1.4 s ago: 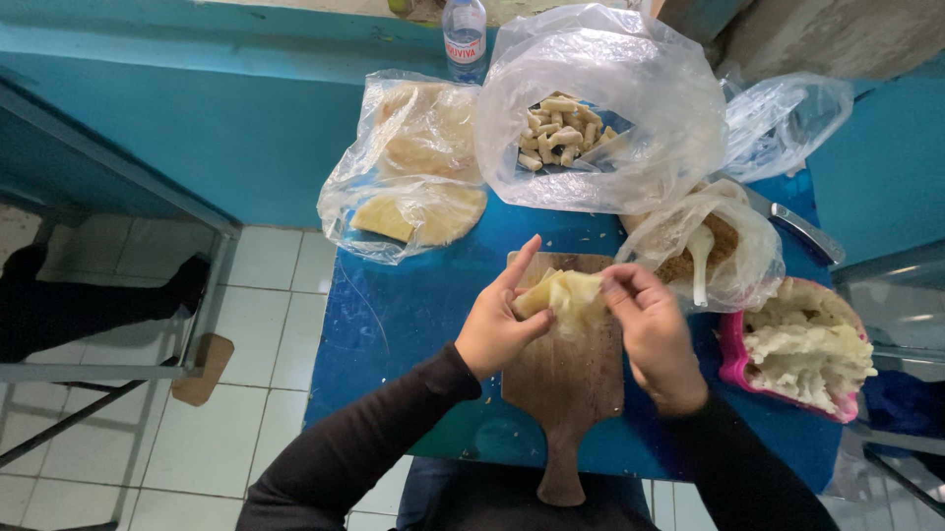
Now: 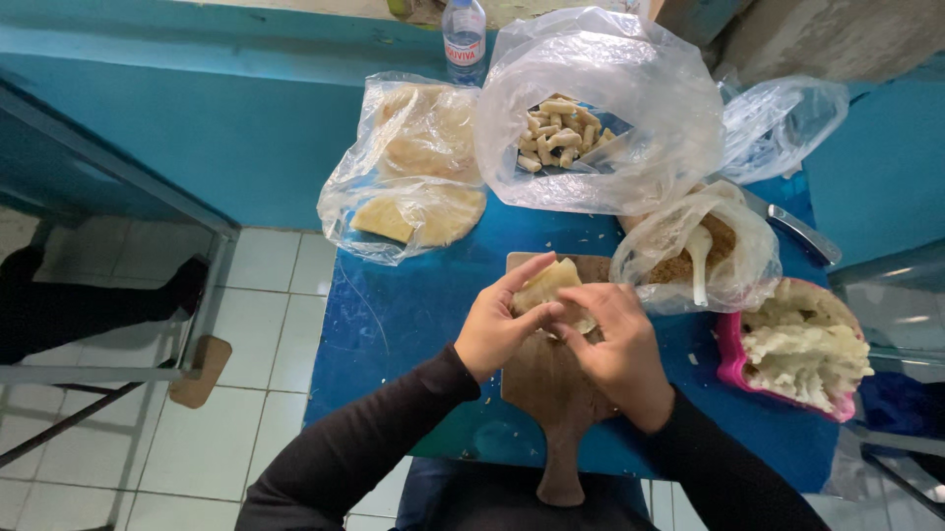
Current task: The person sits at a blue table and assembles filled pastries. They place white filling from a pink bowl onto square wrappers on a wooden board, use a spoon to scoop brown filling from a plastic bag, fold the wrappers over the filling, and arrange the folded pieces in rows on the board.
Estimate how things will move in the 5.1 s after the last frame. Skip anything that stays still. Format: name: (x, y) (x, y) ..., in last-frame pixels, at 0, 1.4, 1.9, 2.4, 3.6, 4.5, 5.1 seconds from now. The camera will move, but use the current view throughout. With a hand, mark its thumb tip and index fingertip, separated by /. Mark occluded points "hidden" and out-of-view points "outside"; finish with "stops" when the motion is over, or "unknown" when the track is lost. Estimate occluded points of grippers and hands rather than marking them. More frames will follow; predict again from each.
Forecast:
thin pale yellow pastry wrapper: (545, 286) (542, 278) (568, 292) hidden hidden (530, 264) (547, 278)
thin pale yellow pastry wrapper: hidden hidden hidden hidden hidden (622, 312) (566, 354)
thin pale yellow pastry wrapper: hidden hidden hidden (579, 313) (563, 346) (568, 343) hidden
thin pale yellow pastry wrapper: (573, 317) (557, 325) (567, 350) (567, 350) hidden hidden hidden
left hand: (554, 309)/(548, 252) (517, 274)/(517, 223) (558, 330)/(547, 235) (545, 330)/(545, 241) (553, 309)/(547, 243) (525, 292)/(512, 228) (526, 302)/(543, 240)
right hand: (559, 323)/(568, 294) (566, 355)/(565, 337) (574, 324)/(572, 310) (620, 294)/(610, 294) (570, 348)/(586, 318) (626, 343)/(632, 336) (557, 398)/(563, 371)

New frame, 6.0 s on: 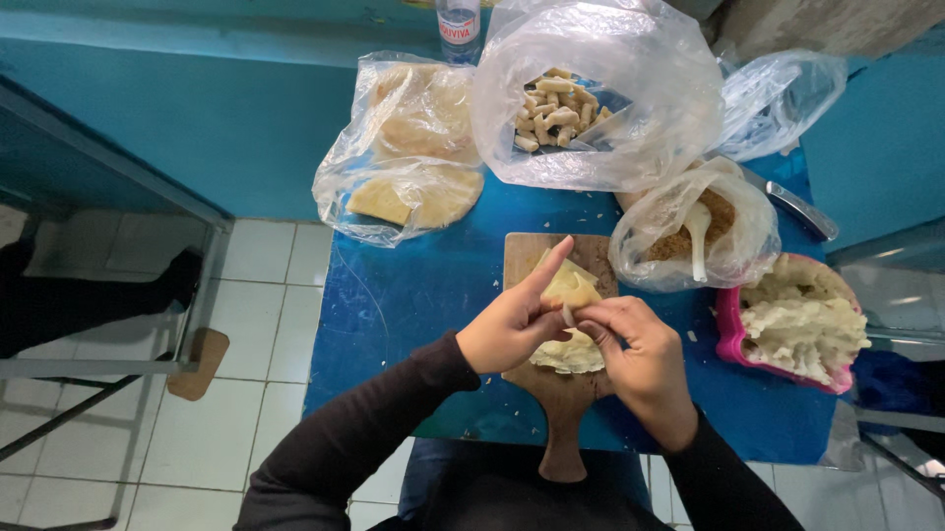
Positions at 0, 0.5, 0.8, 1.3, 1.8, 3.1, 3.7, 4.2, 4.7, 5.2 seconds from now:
thin pale yellow pastry wrapper: (570, 292) (580, 300) (589, 303) (579, 350) (480, 340) (575, 367) (568, 368) (570, 374) (573, 383) (573, 383)
thin pale yellow pastry wrapper: hidden hidden hidden (601, 346) (628, 331) hidden hidden hidden hidden hidden
left hand: (565, 319)/(565, 239) (567, 332)/(573, 246) (571, 340)/(581, 256) (545, 355)/(524, 279) (455, 347)/(421, 280) (558, 374)/(547, 314) (540, 368)/(529, 315) (543, 379)/(542, 372) (481, 339)/(499, 322) (423, 223)/(425, 194)
right hand: (582, 325)/(581, 310) (577, 322)/(585, 312) (583, 325)/(585, 319) (628, 332)/(605, 328) (620, 331)/(632, 317) (580, 366)/(597, 328) (586, 362)/(604, 329) (589, 367)/(602, 337) (597, 368)/(602, 352) (663, 368)/(673, 355)

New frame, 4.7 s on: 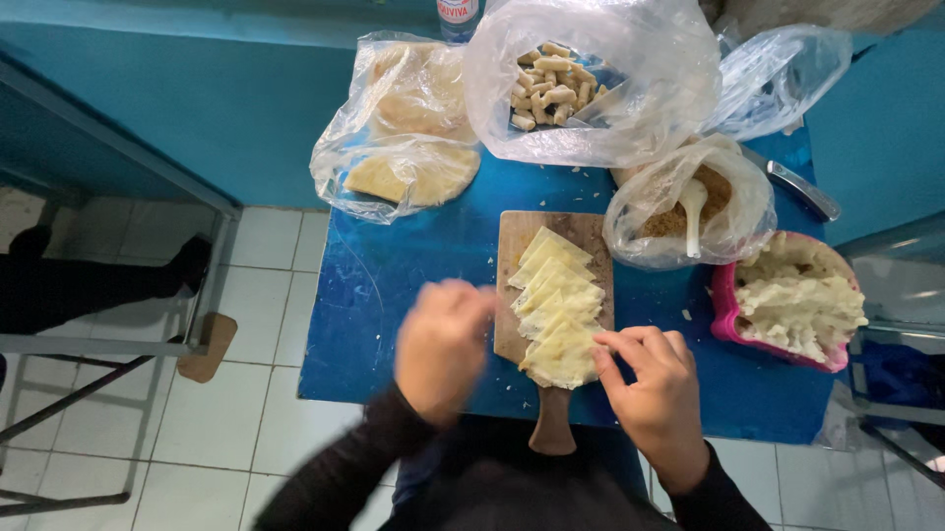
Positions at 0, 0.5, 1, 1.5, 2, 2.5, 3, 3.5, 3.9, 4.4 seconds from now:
left hand: (478, 321)/(495, 303) (423, 206)/(425, 177) (421, 246)/(423, 210) (593, 410)/(555, 304) (557, 407)/(518, 308) (531, 361)/(510, 293) (537, 346)/(517, 289) (537, 345)/(520, 289) (536, 339)/(517, 284) (537, 336)/(519, 279)
right hand: (594, 352)/(599, 336) (660, 352)/(670, 339) (755, 368)/(782, 354) (752, 365)/(778, 347) (740, 370)/(769, 352) (595, 355)/(547, 331) (612, 340)/(559, 328) (672, 295)/(659, 255) (802, 377)/(815, 353) (654, 369)/(616, 337)

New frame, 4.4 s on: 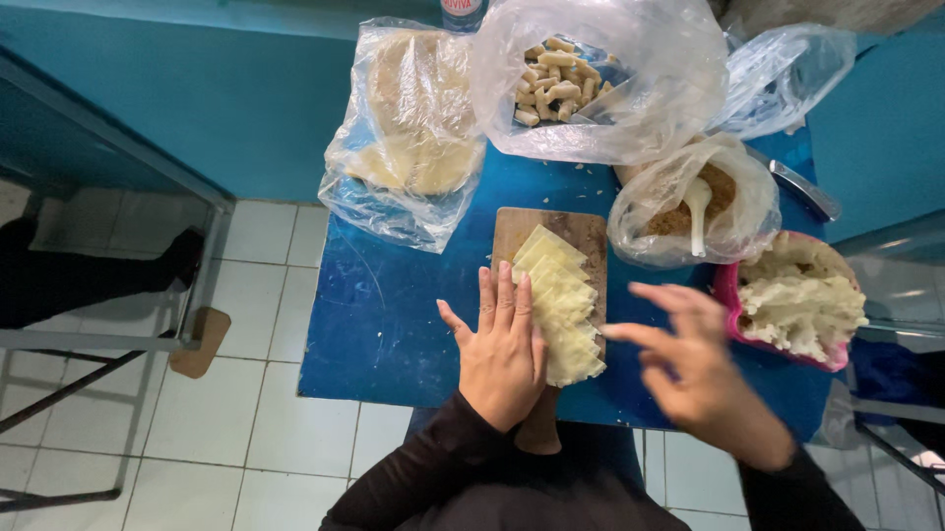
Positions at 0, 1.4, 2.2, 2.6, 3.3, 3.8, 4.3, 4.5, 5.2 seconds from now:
left hand: (536, 333)/(520, 276) (537, 338)/(518, 279) (531, 333)/(515, 278) (528, 332)/(512, 278) (526, 335)/(512, 282) (516, 328)/(499, 281) (517, 322)/(497, 276) (524, 305)/(505, 255) (534, 309)/(514, 256)
right hand: (653, 367)/(616, 335) (579, 263)/(545, 232) (594, 328)/(553, 296) (604, 275)/(552, 256) (649, 284)/(631, 248) (767, 378)/(788, 354) (770, 372)/(803, 349) (686, 334)/(667, 299) (583, 254)/(548, 230)

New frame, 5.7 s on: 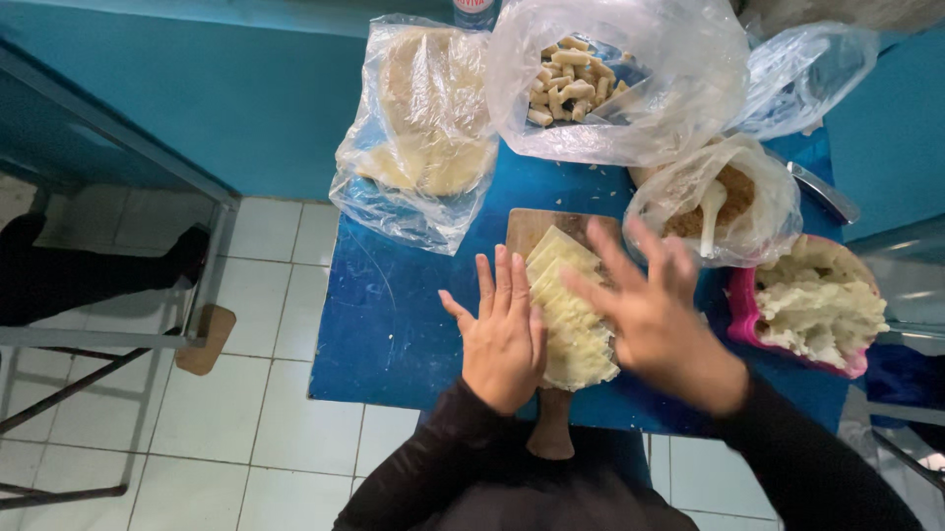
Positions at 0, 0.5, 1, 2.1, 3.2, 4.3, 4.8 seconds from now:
white plastic spoon: (712, 211) (712, 211) (712, 211) (746, 189) (763, 182) (712, 273) (610, 348)
left hand: (535, 313)/(513, 259) (532, 328)/(516, 277) (533, 319)/(515, 268) (529, 325)/(512, 270) (645, 285)/(643, 270) (535, 356)/(522, 344) (548, 358)/(527, 338)
right hand: (620, 316)/(564, 280) (626, 361)/(573, 327) (625, 358)/(589, 328) (725, 196)/(728, 185) (787, 156)/(771, 160) (785, 270)/(767, 263) (639, 364)/(632, 354)

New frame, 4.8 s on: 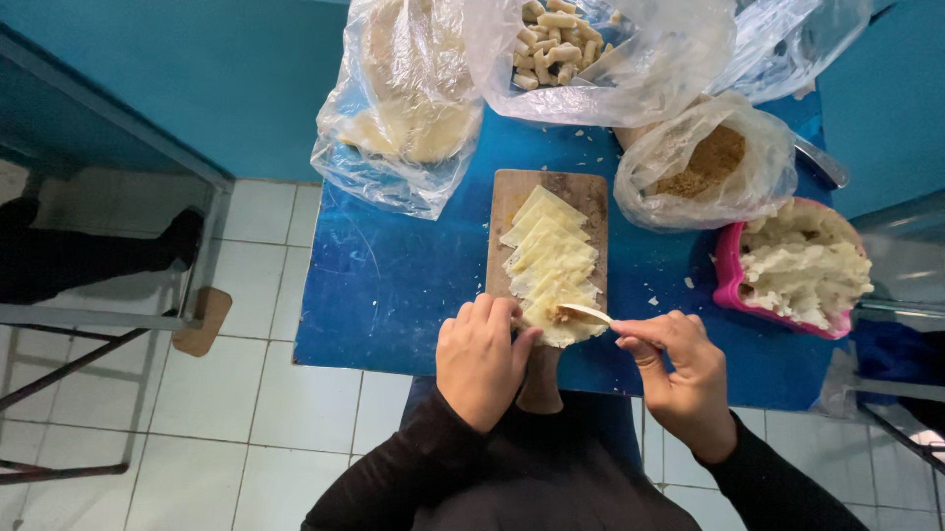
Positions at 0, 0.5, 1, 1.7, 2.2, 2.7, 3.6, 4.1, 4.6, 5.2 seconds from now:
white plastic spoon: (596, 317) (597, 303) (602, 310) (714, 179) stops
left hand: (537, 331)/(516, 311) (535, 330)/(518, 311) (531, 328)/(516, 314) (537, 326)/(530, 320) (552, 336)/(550, 283) (564, 331)/(566, 279) (559, 335)/(554, 325) (544, 334)/(551, 319) (542, 306)/(535, 302) (535, 323)/(544, 311)
right hand: (627, 335)/(620, 325) (631, 316)/(622, 305) (640, 315)/(628, 305) (681, 261)/(702, 234) (590, 335)/(609, 309) (592, 328)/(595, 316) (575, 327)/(576, 323) (577, 335)/(568, 316) (568, 320)/(575, 312) (577, 314)/(565, 302)

